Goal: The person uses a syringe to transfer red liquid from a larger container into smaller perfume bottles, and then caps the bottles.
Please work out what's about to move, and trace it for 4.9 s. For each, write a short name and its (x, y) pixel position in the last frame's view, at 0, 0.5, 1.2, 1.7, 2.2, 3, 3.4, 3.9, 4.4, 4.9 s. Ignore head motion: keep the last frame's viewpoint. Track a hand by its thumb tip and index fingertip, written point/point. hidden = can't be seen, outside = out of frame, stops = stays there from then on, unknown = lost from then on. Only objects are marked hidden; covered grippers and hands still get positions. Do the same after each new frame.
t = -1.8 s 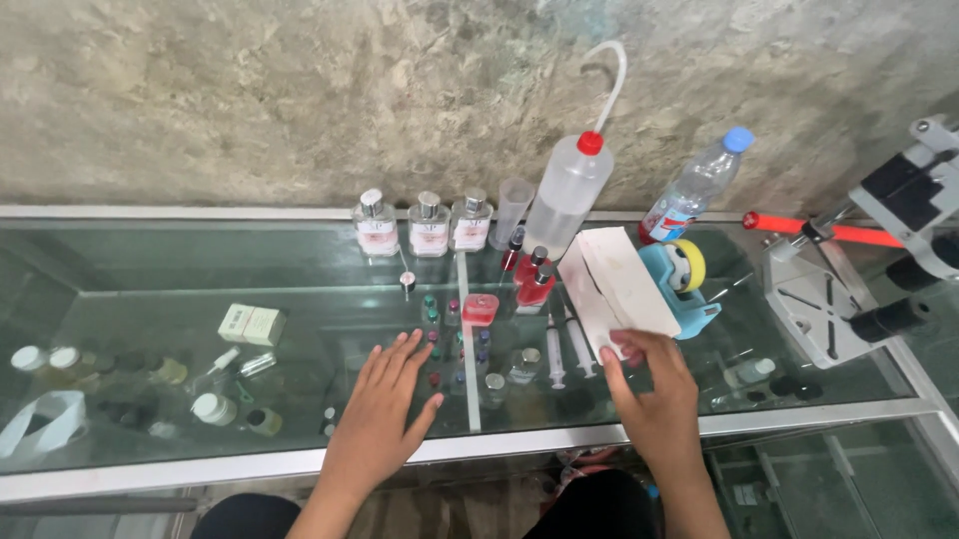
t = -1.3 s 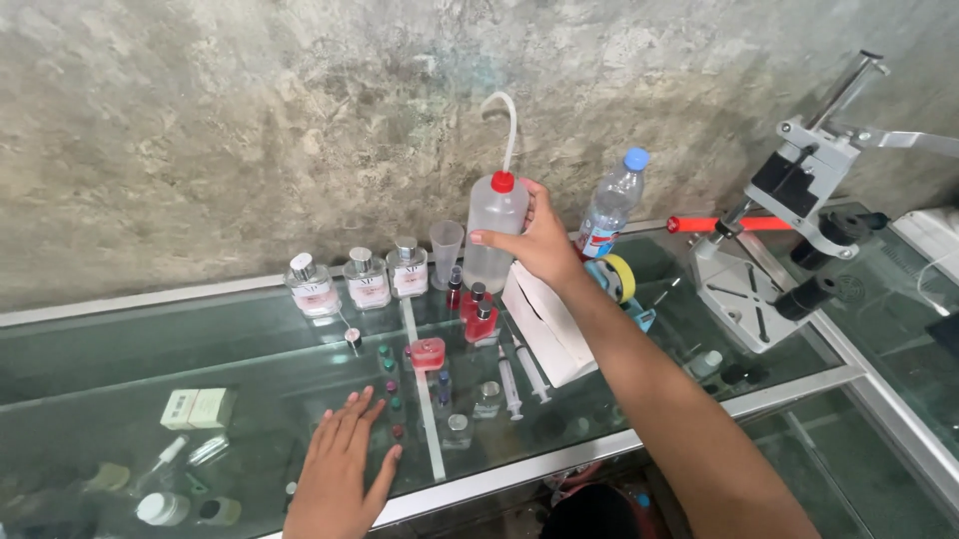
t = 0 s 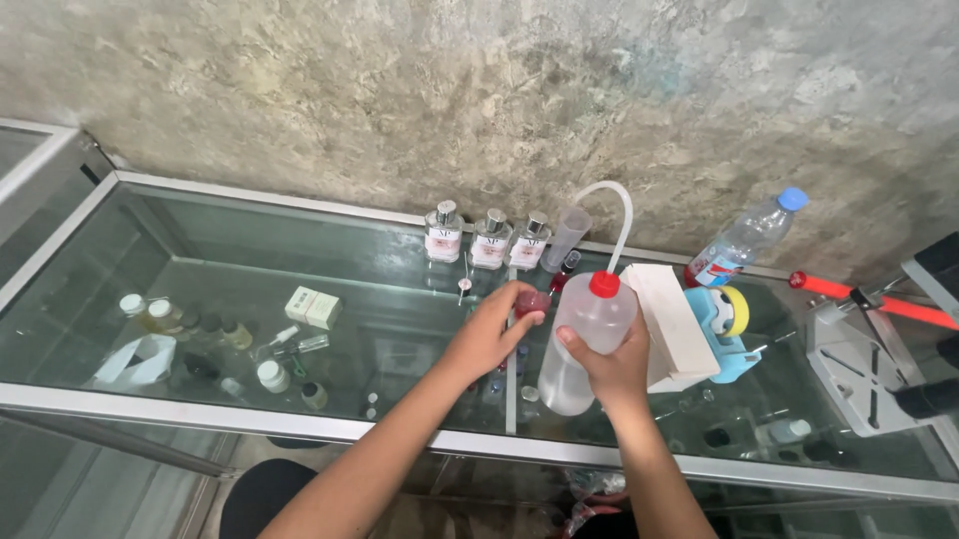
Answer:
translucent squeeze wash bottle with red cap: (586, 344) (571, 337) (568, 332) (565, 331) (559, 329) (563, 332) stops
open perfume bottle of red liquid: (529, 305) (517, 229) (510, 214) (507, 210) (498, 203) (504, 205) (508, 208) (510, 213) stops
left hand: (539, 313)/(536, 296) (530, 238)/(525, 216) (526, 225)/(521, 202) (520, 220)/(517, 197) (512, 213)/(512, 187) (516, 215)/(516, 192) (518, 216)/(517, 194) (518, 224)/(518, 201) stops
right hand: (556, 330)/(599, 290) (537, 327)/(567, 291) (535, 324)/(562, 288) (534, 322)/(561, 284) (521, 313)/(553, 276) (525, 317)/(561, 277) stops

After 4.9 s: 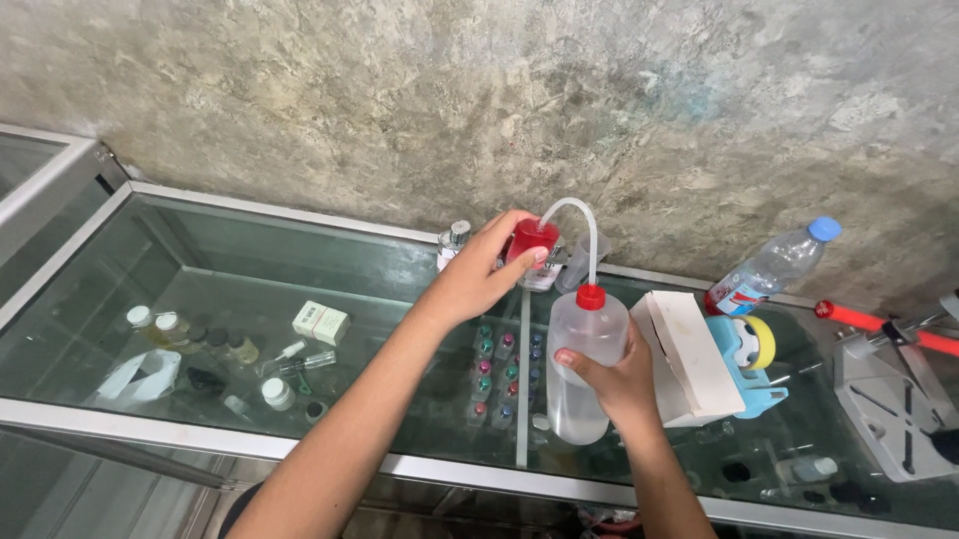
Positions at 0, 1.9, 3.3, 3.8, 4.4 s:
translucent squeeze wash bottle with red cap: (584, 365) (668, 245) stops
open perfume bottle of red liquid: (533, 241) (537, 348) (539, 343) (529, 343) (517, 343)
left hand: (543, 253)/(543, 227) (545, 358)/(543, 342) (550, 359)/(543, 336) (538, 356)/(534, 337) (524, 358)/(519, 336)
right hand: (544, 351)/(584, 306) (956, 334)/outside unknown

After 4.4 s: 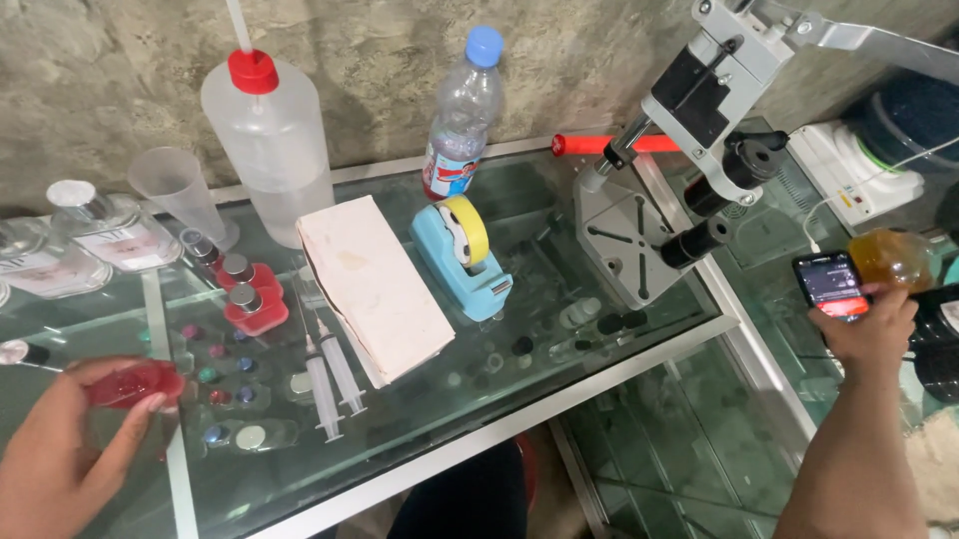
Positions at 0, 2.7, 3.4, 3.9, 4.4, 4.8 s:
open perfume bottle of red liquid: (135, 386) (121, 386) (176, 373) (106, 413) (110, 409) (120, 406)
left hand: (154, 404)/(143, 368) (138, 391)/(150, 377) (191, 387)/(194, 361) (130, 427)/(130, 392) (126, 424)/(131, 395) (133, 426)/(140, 387)
right hand: (815, 313)/(871, 293) (920, 230)/(914, 240) (780, 376)/(782, 390) (313, 461)/(300, 425) (310, 477)/(303, 455) (313, 417)/(321, 366)

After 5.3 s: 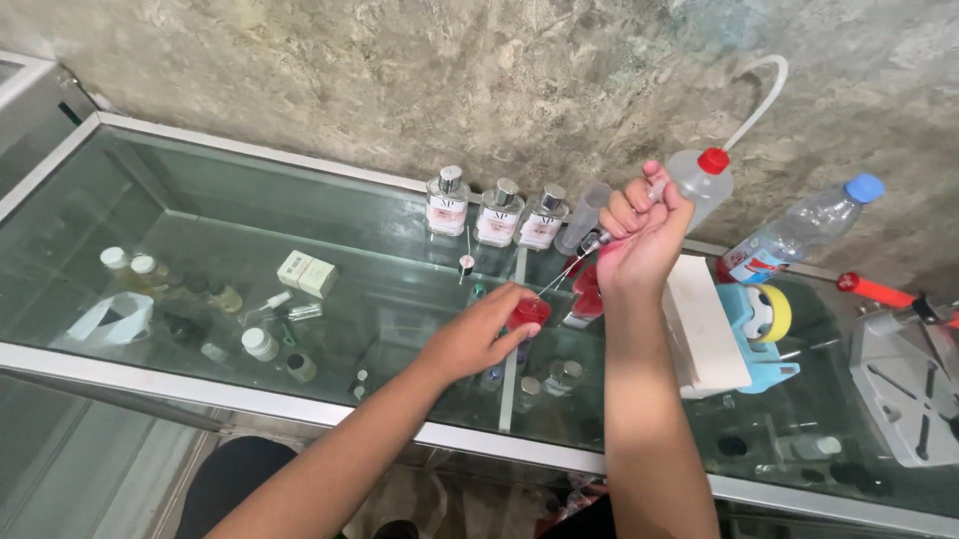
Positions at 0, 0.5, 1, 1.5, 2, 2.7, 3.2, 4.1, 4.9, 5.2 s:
open perfume bottle of red liquid: (527, 314) (530, 315) (540, 308) (538, 302) stops
clear plastic syringe with needle: (625, 220) (610, 231) (620, 246) (639, 241) (647, 237) (653, 242) (658, 243) (649, 240) (651, 243) (658, 249)
right hand: (677, 185)/(654, 169) (656, 193)/(634, 184) (666, 194)/(640, 170) (703, 201)/(658, 179) (696, 197)/(660, 204) (699, 205)/(673, 210) (702, 206)/(678, 220) (683, 207)/(665, 215) (684, 210)/(658, 210) (687, 210)/(668, 228)

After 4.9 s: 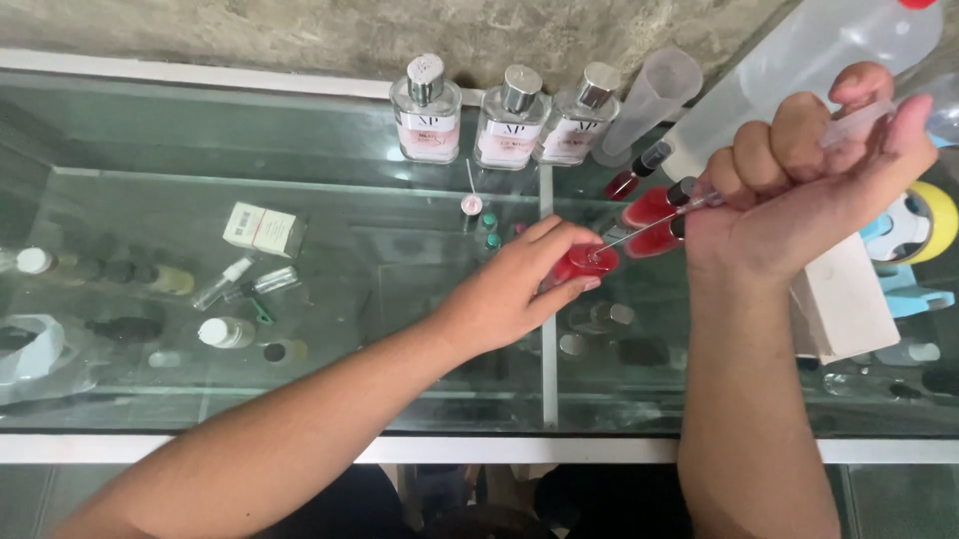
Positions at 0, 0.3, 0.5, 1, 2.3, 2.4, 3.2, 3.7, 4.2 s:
clear plastic syringe with needle: (779, 165) (781, 167) (784, 161) (771, 149) (786, 155) (785, 153) (786, 155) (820, 153) outside
right hand: (917, 117)/(829, 114) (901, 109)/(834, 143) (901, 113)/(834, 143) (877, 99)/(822, 115) (887, 122)/(838, 128) (891, 115)/(835, 123) (921, 109)/(841, 130) (933, 134)/(880, 127) outside

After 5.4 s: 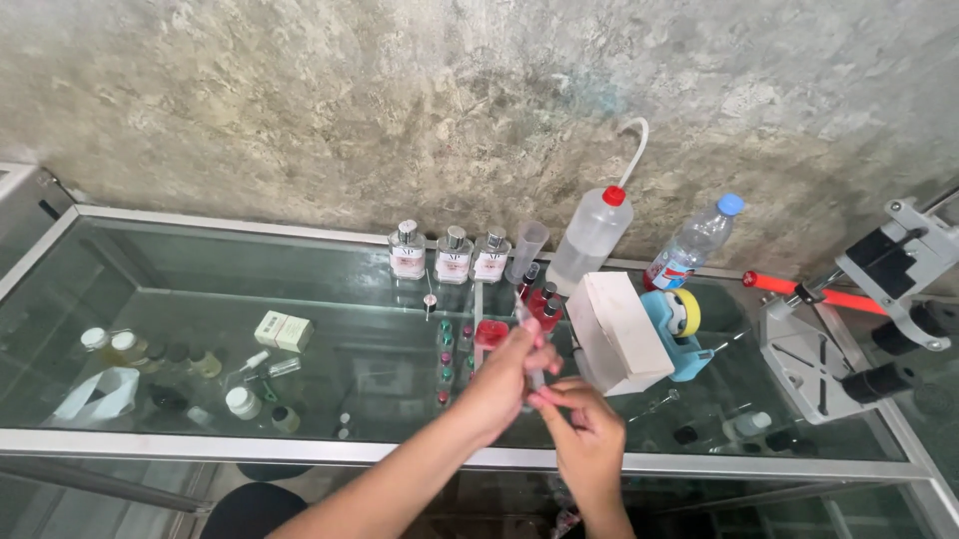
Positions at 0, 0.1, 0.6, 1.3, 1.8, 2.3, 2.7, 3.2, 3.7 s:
clear plastic syringe with needle: (532, 352) (532, 353) (517, 360) (508, 374) (504, 363) (517, 368) (547, 393) (591, 405) (565, 362)
left hand: (530, 316)/(539, 345) (536, 322)/(543, 354) (532, 331)/(537, 374) (515, 339)/(528, 378) (513, 331)/(529, 364) (520, 326)/(531, 361) (560, 387)/(563, 420) (427, 349)/(428, 346) (439, 302)/(431, 299)
right hand: (524, 411)/(532, 404) (524, 413)/(533, 407) (518, 426)/(529, 423) (510, 434)/(519, 432) (514, 439)/(529, 441) (520, 437)/(534, 439) (541, 458)/(554, 457) (595, 450)/(601, 442) (556, 417)/(560, 397)

